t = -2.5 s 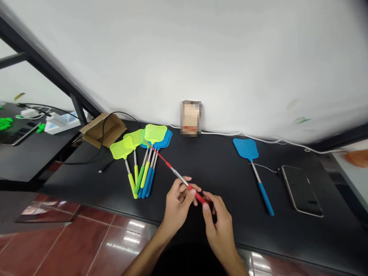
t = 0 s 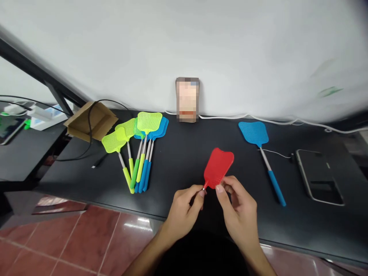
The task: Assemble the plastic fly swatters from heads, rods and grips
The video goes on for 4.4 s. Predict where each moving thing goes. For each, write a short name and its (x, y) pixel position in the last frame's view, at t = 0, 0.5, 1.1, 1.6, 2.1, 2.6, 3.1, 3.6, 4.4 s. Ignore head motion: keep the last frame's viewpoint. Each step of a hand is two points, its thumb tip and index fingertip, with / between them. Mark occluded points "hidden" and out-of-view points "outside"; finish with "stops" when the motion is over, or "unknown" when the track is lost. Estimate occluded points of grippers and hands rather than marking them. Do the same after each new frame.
red fly swatter head: (219, 167) (204, 167) (238, 183) (243, 158) (221, 159) stops
red handle grip: hidden hidden (218, 178) (218, 178) (218, 178) (199, 193) (215, 180) (227, 164) (216, 170)
telescopic metal rod: (203, 189) (186, 218) (196, 245) (181, 206) (186, 182) (190, 178) (190, 170) (189, 143) (192, 145)
left hand: (203, 193)/(208, 196) (194, 197)/(197, 213) (212, 218)/(212, 235) (187, 182)/(194, 186) (189, 162)/(190, 155) (194, 169)/(189, 176) (194, 156)/(189, 165) (184, 134)/(184, 138) (185, 136)/(185, 140)
right hand: (219, 189)/(216, 185) (210, 181)/(206, 188) (236, 191)/(221, 200) (234, 166)/(237, 164) (229, 169)/(234, 161) (201, 193)/(208, 189) (215, 176)/(215, 177) (226, 166)/(224, 160) (222, 171)/(219, 166)

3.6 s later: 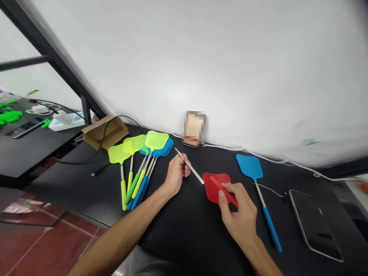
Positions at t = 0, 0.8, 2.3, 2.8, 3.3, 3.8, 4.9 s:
red handle grip: (224, 191) (213, 195) (203, 189) (176, 208) (174, 213) (181, 218) (170, 214)
telescopic metal rod: (190, 166) (192, 168) (196, 170) (213, 182) (247, 194) (215, 191) (254, 196)
left hand: (187, 156)/(186, 160) (187, 159)/(187, 163) (203, 173)/(203, 178) (213, 185)/(204, 201) (224, 201)/(211, 216) (216, 190)/(206, 207) (216, 200)/(206, 218)
right hand: (222, 194)/(221, 188) (218, 199)/(216, 192) (213, 198)/(210, 196) (226, 191)/(218, 194) (279, 182)/(278, 191) (221, 185)/(217, 192) (305, 180)/(305, 189)

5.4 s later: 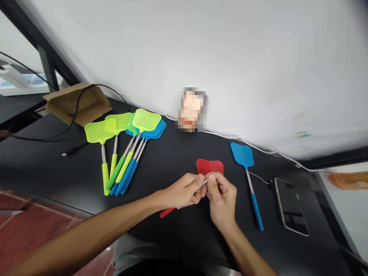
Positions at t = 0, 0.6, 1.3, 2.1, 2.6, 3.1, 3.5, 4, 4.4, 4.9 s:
red fly swatter head: (210, 168) (210, 168) (211, 173) (251, 155) (237, 158) (239, 160) (239, 161) (238, 162) (237, 165) (236, 168)
red handle grip: (168, 212) (176, 197) (184, 183) (175, 201) (174, 205) (173, 205) (171, 203) (165, 206) (160, 209) (166, 209)
telescopic metal rod: (205, 182) (215, 178) (200, 157) (201, 181) (203, 188) (202, 188) (200, 186) (205, 183) (204, 180) (198, 192)
left hand: (206, 175)/(203, 197) (210, 179)/(209, 193) (197, 163)/(202, 166) (209, 175)/(210, 183) (213, 186)/(214, 190) (212, 183)/(213, 190) (209, 182)/(215, 192) (210, 185)/(214, 191) (209, 184)/(207, 194) (210, 187)/(211, 200)
right hand: (211, 177)/(205, 183) (229, 168)/(222, 173) (201, 179)/(219, 163) (242, 166)/(237, 171) (228, 172)/(226, 181) (224, 174)/(221, 181) (223, 176)/(221, 182) (222, 176)/(220, 181) (219, 175)/(218, 177) (215, 183)/(212, 190)

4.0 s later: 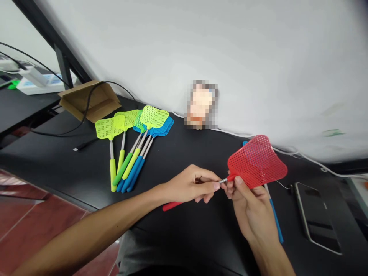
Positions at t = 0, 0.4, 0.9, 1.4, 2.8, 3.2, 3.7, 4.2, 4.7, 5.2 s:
red fly swatter head: (256, 162) (254, 165) (254, 169) (243, 162) (261, 159) (267, 161) (272, 160) stops
red handle grip: (172, 205) (166, 208) (172, 209) hidden (293, 223) (282, 215) (285, 225) stops
telescopic metal rod: (216, 183) (215, 181) (208, 194) (214, 178) (277, 191) stops
lime fly swatter head: (154, 117) (154, 117) (154, 117) (154, 117) (154, 117) (154, 117) (133, 99) (196, 116) (178, 117) (189, 98)
lime handle grip: (131, 164) (131, 164) (131, 164) (131, 164) (131, 164) (131, 170) (130, 177) (223, 187) (212, 179) (225, 173)
telescopic metal rod: (143, 139) (143, 139) (143, 139) (143, 139) (143, 139) (143, 139) (132, 134) (211, 155) (202, 157) (188, 164)
left hand: (222, 186)/(226, 193) (221, 185)/(218, 196) (222, 189)/(223, 204) (216, 180)/(208, 193) (182, 183)/(188, 179) (143, 150)/(138, 150) (138, 144)/(135, 154) (220, 163)/(219, 163) (208, 157)/(208, 160) (191, 147)/(195, 140)
right hand: (236, 177)/(234, 183) (232, 176)/(231, 178) (228, 184)/(225, 192) (246, 173)/(239, 171) (286, 216)/(287, 212) (276, 205)/(276, 202) (230, 176)/(226, 173) (220, 177)/(212, 187) (216, 183)/(203, 184) (223, 174)/(219, 170)

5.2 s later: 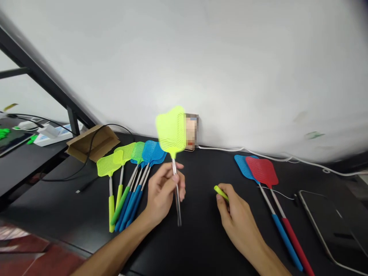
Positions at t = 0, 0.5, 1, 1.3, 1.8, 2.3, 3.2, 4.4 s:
lime fly swatter head: (172, 131) (210, 157) (233, 183) (242, 166) (234, 173) (230, 173) stops
lime handle grip: (221, 193) (224, 195) (228, 196) (230, 196) (233, 196) (228, 197) (223, 199) (221, 210)
telescopic metal rod: (177, 192) (186, 207) (207, 199) (197, 217) (180, 193) (176, 200) (177, 175) (193, 188)
left hand: (179, 175)/(183, 167) (199, 185)/(201, 190) (211, 202)/(213, 213) (212, 205)/(206, 219) (188, 171)/(190, 177) (189, 182)/(183, 185) (170, 158)/(173, 165) (194, 187)/(196, 190)
right hand: (219, 195)/(216, 191) (220, 192)/(219, 189) (219, 199)/(217, 211) (240, 185)/(233, 196) (240, 184)/(248, 200) (221, 196)/(230, 199) (221, 203)/(221, 199) (220, 212)/(215, 206)

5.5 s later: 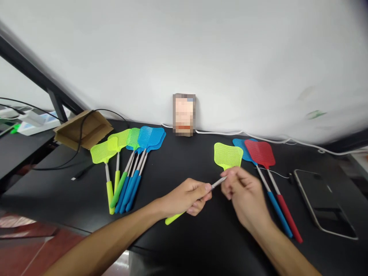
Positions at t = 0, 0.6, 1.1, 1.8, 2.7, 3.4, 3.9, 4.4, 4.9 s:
lime fly swatter head: (228, 156) (228, 156) (228, 156) (228, 156) (215, 143) (233, 152) (231, 145) (228, 146) (226, 148)
lime handle grip: (174, 218) (171, 219) (164, 218) (180, 201) (175, 204) (171, 211) stops
telescopic metal rod: (216, 185) (207, 185) (259, 181) (196, 169) (199, 172) (197, 174) (199, 173) (200, 173) (200, 179)
left hand: (213, 183)/(203, 200) (209, 182)/(203, 198) (218, 201)/(205, 214) (199, 169)/(202, 176) (200, 172)/(204, 158) (199, 174)/(206, 164) (201, 176)/(209, 168) (201, 176)/(210, 170) (200, 179)/(212, 181)
right hand: (232, 169)/(228, 177) (211, 176)/(207, 182) unknown

